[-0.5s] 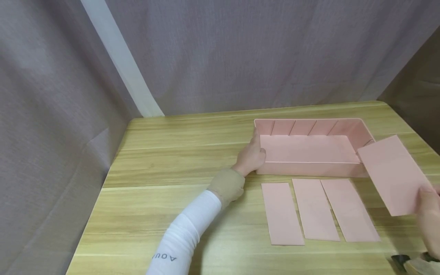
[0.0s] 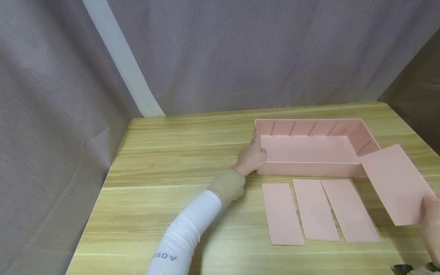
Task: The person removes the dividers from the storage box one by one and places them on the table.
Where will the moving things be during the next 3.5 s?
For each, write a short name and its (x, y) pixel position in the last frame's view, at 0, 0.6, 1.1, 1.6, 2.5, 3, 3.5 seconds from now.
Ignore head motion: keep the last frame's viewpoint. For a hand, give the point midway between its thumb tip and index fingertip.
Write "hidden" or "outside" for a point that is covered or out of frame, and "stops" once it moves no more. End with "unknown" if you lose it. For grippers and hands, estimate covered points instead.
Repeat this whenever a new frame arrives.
pink plastic divider: (398, 185) (398, 189) (401, 195) (404, 198) (401, 207) hidden hidden
right hand: (429, 197) (430, 202) (439, 210) outside outside unknown

